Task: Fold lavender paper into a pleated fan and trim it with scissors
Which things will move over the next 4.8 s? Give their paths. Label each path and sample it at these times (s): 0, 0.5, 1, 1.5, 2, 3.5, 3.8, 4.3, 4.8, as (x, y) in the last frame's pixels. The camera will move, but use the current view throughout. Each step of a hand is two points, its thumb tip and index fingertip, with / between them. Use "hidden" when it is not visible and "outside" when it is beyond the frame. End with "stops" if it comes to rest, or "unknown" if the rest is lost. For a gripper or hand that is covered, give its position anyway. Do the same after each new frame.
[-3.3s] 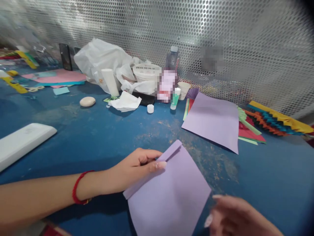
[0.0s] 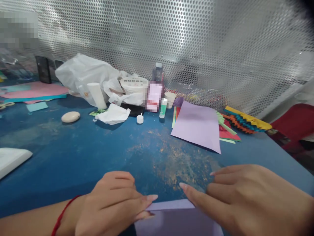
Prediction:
lavender paper with pleated edge: (177, 220) (171, 185) (169, 127) (160, 149) (159, 152) (158, 156) stops
left hand: (151, 208)/(158, 204) (142, 166)/(146, 164) unknown

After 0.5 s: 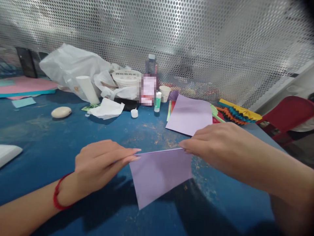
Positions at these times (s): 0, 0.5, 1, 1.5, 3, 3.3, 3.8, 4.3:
lavender paper with pleated edge: (162, 172) (158, 116) (154, 141) (152, 144) (151, 147) stops

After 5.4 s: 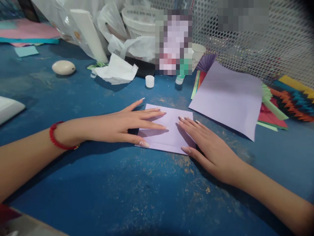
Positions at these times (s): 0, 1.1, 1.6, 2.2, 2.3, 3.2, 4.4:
lavender paper with pleated edge: (167, 129) (169, 127) (170, 125) (170, 125) (170, 125) (164, 130) (167, 142)
left hand: (147, 143)/(167, 130) (155, 176)/(180, 143) (149, 188)/(182, 147) (147, 181)/(177, 146) (148, 181)/(178, 147) unknown
right hand: (183, 149)/(178, 124) (183, 148)/(177, 125) (188, 148)/(178, 123) (165, 195)/(166, 139) (168, 193)/(168, 142) (158, 203)/(157, 149) (207, 212)/(188, 185)

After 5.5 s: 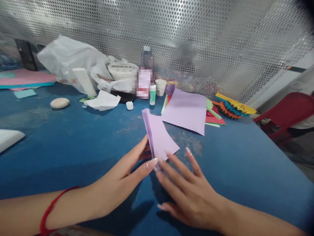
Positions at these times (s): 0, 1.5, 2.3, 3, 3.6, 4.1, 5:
lavender paper with pleated edge: (159, 136) (156, 141) (155, 145) (157, 144) (158, 142) (158, 143) (155, 143)
left hand: (150, 160)/(152, 132) (144, 161)/(156, 163) (138, 160)/(137, 164) unknown
right hand: (164, 203)/(155, 177) (169, 199)/(158, 194) (176, 163)/(172, 163) (173, 155)/(174, 153) (175, 158)/(165, 154) (172, 164)/(161, 154) (172, 166)/(161, 154)

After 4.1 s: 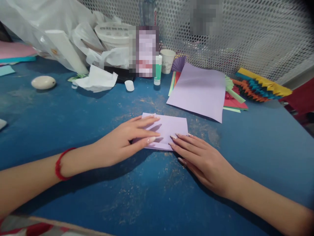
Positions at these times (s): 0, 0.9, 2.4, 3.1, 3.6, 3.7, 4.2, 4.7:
left hand: (151, 139)/(162, 134) (143, 140)/(158, 128) (146, 142)/(159, 124) (149, 147)/(157, 120) (148, 146)/(160, 123) (148, 146)/(160, 124) (149, 146)/(159, 118) unknown
right hand: (183, 157)/(169, 145) (183, 160)/(169, 145) (185, 165)/(170, 147) stops

